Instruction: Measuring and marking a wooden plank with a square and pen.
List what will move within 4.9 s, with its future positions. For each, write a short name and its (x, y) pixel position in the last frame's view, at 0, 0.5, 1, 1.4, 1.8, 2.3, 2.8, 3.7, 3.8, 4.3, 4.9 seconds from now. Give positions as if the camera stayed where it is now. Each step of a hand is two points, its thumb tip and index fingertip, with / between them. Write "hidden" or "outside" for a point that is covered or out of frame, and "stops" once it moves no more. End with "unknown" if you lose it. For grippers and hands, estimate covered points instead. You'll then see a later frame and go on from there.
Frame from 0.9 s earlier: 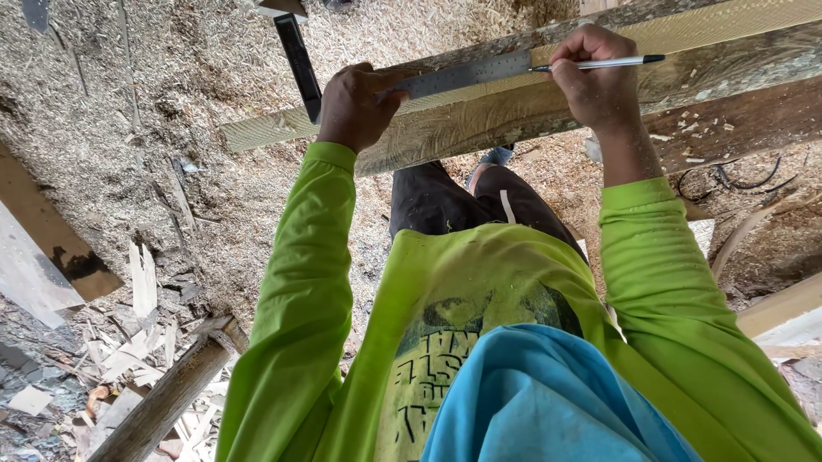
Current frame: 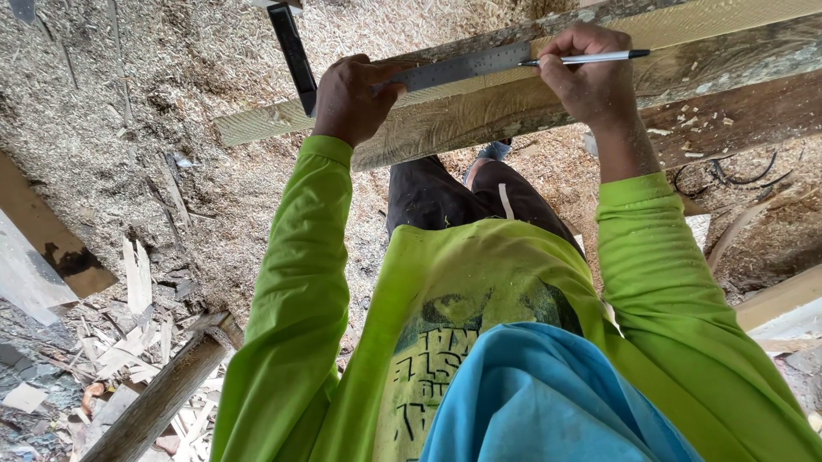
steel try square with black handle: (414, 78) (415, 78) (414, 77) (416, 82) (414, 79) (413, 78) (416, 76) (396, 79) stops
white ballpoint pen with black ends: (586, 58) (577, 61) (572, 61) (579, 64) (571, 65) (571, 63) (599, 42) (557, 33) stops
left hand: (402, 87)/(401, 70) (403, 88)/(401, 69) (402, 85)/(401, 67) (405, 87)/(405, 73) (404, 84)/(406, 69) (404, 82)/(403, 69) (405, 83)/(401, 66) (385, 87)/(382, 72) stops
right hand: (544, 52)/(548, 63) (535, 58)/(539, 64) (535, 60)/(534, 61) (543, 60)/(533, 63) (530, 61)/(528, 68) (532, 63)/(526, 66) (565, 24)/(551, 34) (506, 41)/(515, 31) stops

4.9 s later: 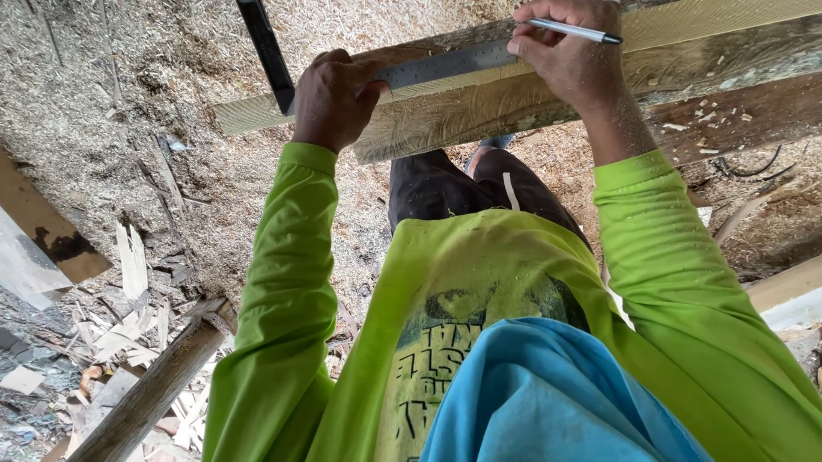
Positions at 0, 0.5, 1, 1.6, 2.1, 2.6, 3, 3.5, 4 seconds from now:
white ballpoint pen with black ends: (569, 30) (622, 32) (623, 58) (617, 61) (613, 63) (625, 53) (625, 56) (618, 57) (628, 51)
right hand: (516, 38)/(521, 21) (580, 3)/(564, 18) (579, 57)/(575, 62) (575, 55)/(573, 61) (574, 58)/(572, 63) (592, 41)/(572, 46) (584, 46)/(570, 56) (579, 53)/(568, 63) (589, 46)/(574, 57)

